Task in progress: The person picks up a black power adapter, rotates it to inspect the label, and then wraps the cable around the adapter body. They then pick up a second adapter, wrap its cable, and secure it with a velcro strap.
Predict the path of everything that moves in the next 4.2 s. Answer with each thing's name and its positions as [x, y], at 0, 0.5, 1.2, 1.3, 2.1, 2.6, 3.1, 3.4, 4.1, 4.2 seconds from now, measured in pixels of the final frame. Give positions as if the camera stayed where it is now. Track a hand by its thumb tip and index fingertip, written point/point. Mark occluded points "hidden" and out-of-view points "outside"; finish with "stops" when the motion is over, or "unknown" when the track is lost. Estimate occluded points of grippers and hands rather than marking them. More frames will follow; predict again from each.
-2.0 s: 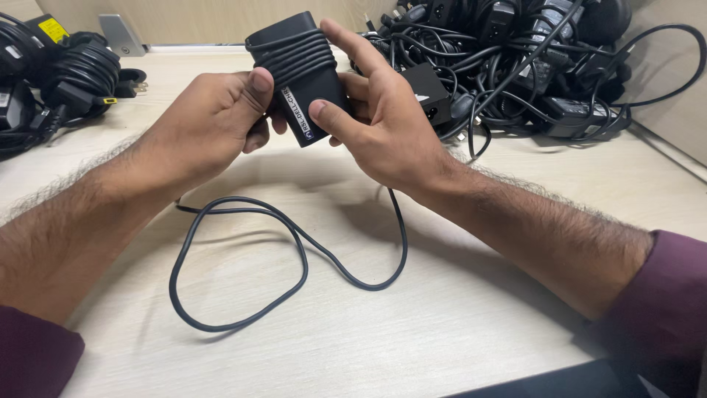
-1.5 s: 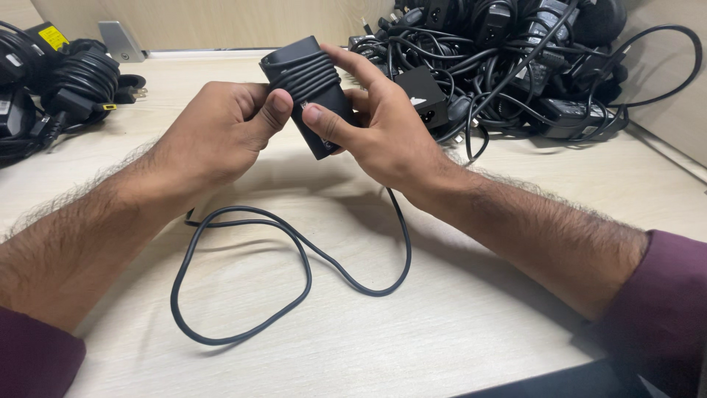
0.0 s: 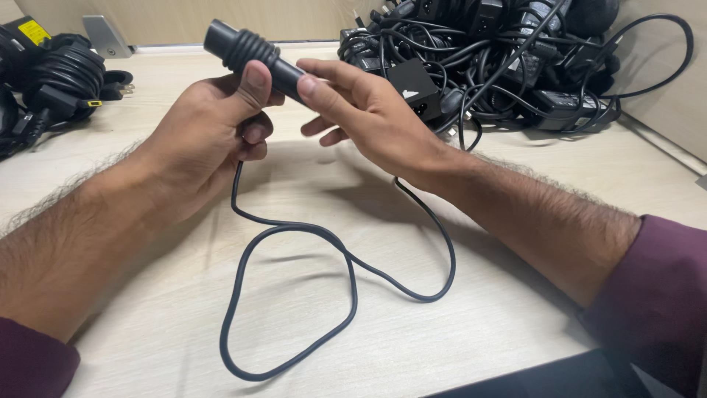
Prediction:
black power adapter with cable: [261, 61] [286, 56] [280, 55] [272, 58] [285, 76] [300, 89] [283, 70] [286, 57] [294, 81] [283, 89]
left hand: [258, 61]/[288, 101] [266, 78]/[281, 116] [246, 60]/[273, 115] [237, 53]/[258, 117] [251, 61]/[255, 130] [269, 75]/[264, 141] [264, 69]/[283, 117] [279, 73]/[283, 87] [285, 78]/[304, 138] [284, 79]/[301, 138]
right hand: [307, 89]/[297, 64] [304, 106]/[325, 42] [285, 114]/[312, 42] [282, 113]/[302, 48] [304, 71]/[302, 32] [286, 96]/[287, 64] [287, 115]/outside [300, 100]/[307, 11] [309, 117]/[289, 46] [311, 127]/[281, 62]

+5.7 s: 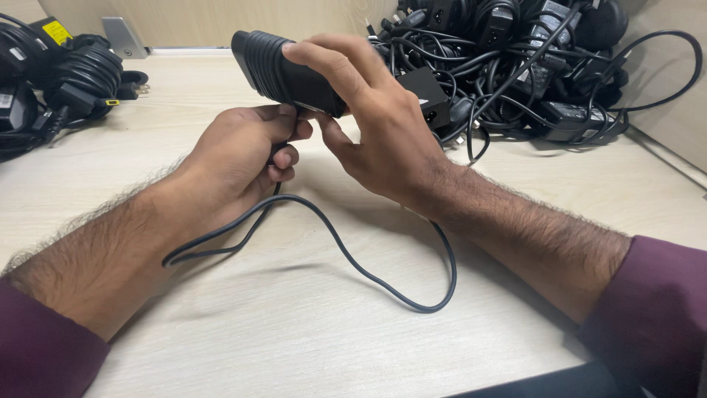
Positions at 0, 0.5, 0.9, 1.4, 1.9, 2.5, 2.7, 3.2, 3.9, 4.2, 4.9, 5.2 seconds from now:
black power adapter with cable: [289, 75] [290, 77] [291, 92] [282, 77] [286, 89] [302, 110] [300, 108] [307, 109] [301, 103] [301, 107] [306, 79] [308, 68]
left hand: [291, 112]/[313, 125] [287, 114]/[309, 133] [280, 97]/[317, 114] [272, 80]/[294, 119] [247, 76]/[284, 141] [254, 92]/[278, 161] [264, 96]/[283, 155] [283, 94]/[300, 150] [263, 86]/[305, 150] [260, 83]/[308, 145] [300, 91]/[304, 135] [293, 87]/[310, 125]
right hand: [321, 115]/[299, 57] [317, 123]/[293, 66] [326, 125]/[301, 90] [317, 119]/[324, 77] [342, 97]/[324, 65] [342, 91]/[316, 71] [335, 90]/[314, 63] [300, 137]/[293, 76] [338, 97]/[311, 62] [337, 94]/[314, 64] [309, 116]/[317, 35] [312, 109]/[326, 30]

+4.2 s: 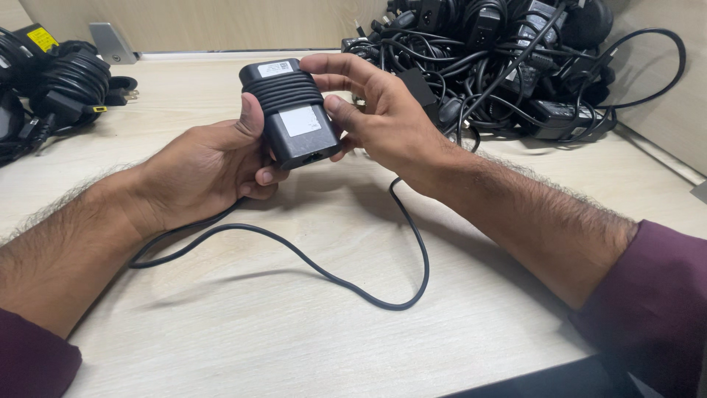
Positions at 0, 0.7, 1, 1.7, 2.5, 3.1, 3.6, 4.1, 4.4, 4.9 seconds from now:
black power adapter with cable: [289, 112] [293, 84] [295, 72] [268, 91] [287, 74] [282, 93] [259, 78] [285, 65] [287, 61] [300, 86]
left hand: [247, 89]/[297, 149] [287, 96]/[293, 140] [280, 91]/[300, 129] [270, 83]/[293, 131] [276, 101]/[294, 133] [266, 78]/[304, 126] [259, 85]/[289, 117] [262, 75]/[288, 119] [266, 83]/[287, 124] [281, 100]/[289, 119]
right hand: [324, 98]/[302, 68] [297, 121]/[304, 39] [301, 114]/[312, 35] [290, 125]/[284, 63] [296, 120]/[322, 54] [307, 122]/[294, 74] [308, 103]/[295, 94] [289, 127]/[314, 64] [290, 125]/[322, 64] [283, 123]/[291, 43]

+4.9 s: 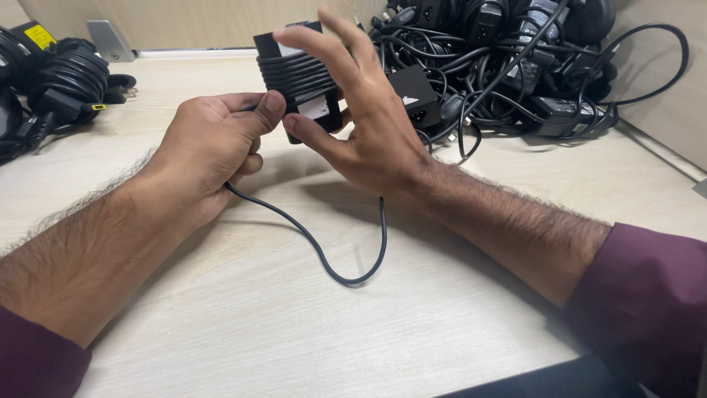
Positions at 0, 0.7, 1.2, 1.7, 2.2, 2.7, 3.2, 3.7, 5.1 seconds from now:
black power adapter with cable: [299, 82] [293, 74] [289, 77] [297, 77] [292, 72] [281, 77] [270, 64] [284, 63] [274, 64]
left hand: [280, 96]/[289, 115] [287, 96]/[285, 104] [285, 112]/[265, 97] [289, 108]/[268, 93] [281, 92]/[285, 121] [285, 71]/[297, 130] [265, 74]/[286, 117] [270, 86]/[289, 126] [271, 92]/[288, 132]
right hand: [282, 119]/[290, 38] [294, 107]/[297, 40] [313, 98]/outside [295, 120]/[317, 7] [299, 113]/[317, 33] [302, 111]/[271, 41] [304, 107]/[300, 74] [294, 116]/[320, 49] [296, 117]/[312, 47]

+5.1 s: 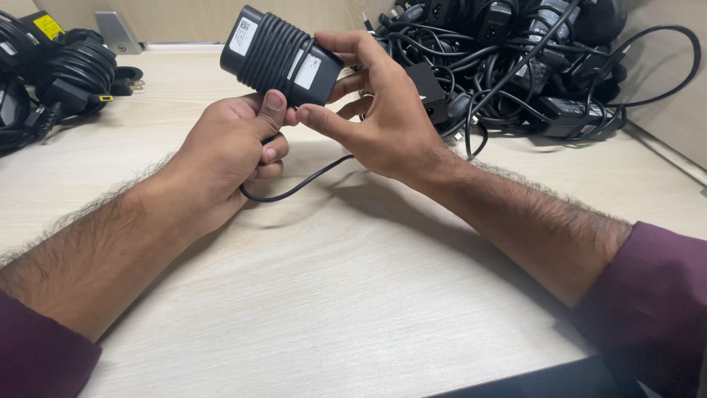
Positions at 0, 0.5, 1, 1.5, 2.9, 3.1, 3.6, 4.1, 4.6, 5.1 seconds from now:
black power adapter with cable: [282, 59] [268, 49] [269, 60] [113, 14] [252, 62] [277, 82] [281, 101] [292, 103] [293, 101] [299, 82]
left hand: [277, 86]/[294, 127] [261, 74]/[281, 116] [273, 64]/[294, 105] outside/[140, 43] [236, 64]/[286, 120] [256, 82]/[280, 149] [245, 82]/[297, 165] [274, 91]/[281, 165] [279, 87]/[290, 162] [294, 93]/[303, 137]
right hand: [302, 112]/[319, 42] [317, 83]/[334, 30] [310, 100]/[317, 58] [415, 36]/[395, 24] [324, 70]/[304, 54] [313, 92]/[294, 51] [314, 113]/[288, 64] [294, 146]/[270, 49] [295, 137]/[274, 79] [320, 132]/[320, 43]

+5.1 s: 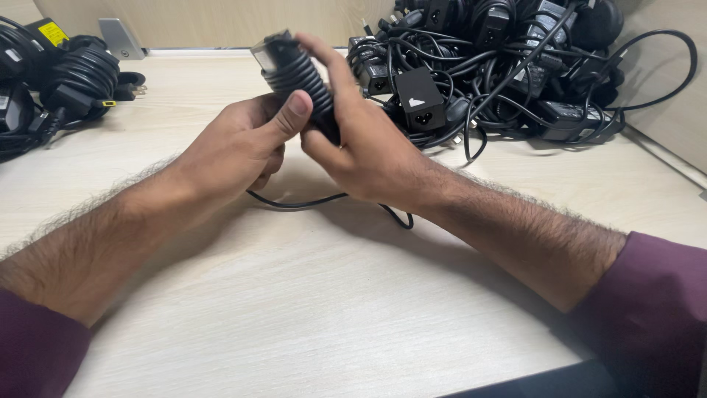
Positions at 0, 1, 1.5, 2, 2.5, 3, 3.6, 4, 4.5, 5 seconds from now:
black power adapter with cable: [300, 86] [303, 68] [307, 57] [306, 62] [307, 65] [315, 68] [314, 71] [303, 71] [293, 95] [289, 75]
left hand: [296, 98]/[304, 141] [313, 111]/[309, 109] [313, 95]/[307, 94] [292, 87]/[288, 115] [292, 96]/[285, 112] [308, 113]/[302, 113] [305, 99]/[311, 132] [290, 112]/[312, 148] [300, 91]/[321, 147] [291, 98]/[306, 136]
right hand: [321, 136]/[321, 49] [323, 87]/[305, 65] [322, 77]/[316, 63] [323, 81]/[313, 60] [327, 78]/[317, 65] [321, 75]/[313, 74] [306, 97]/[325, 52] [312, 113]/[319, 29] [336, 138]/[327, 37] [308, 121]/[321, 57]

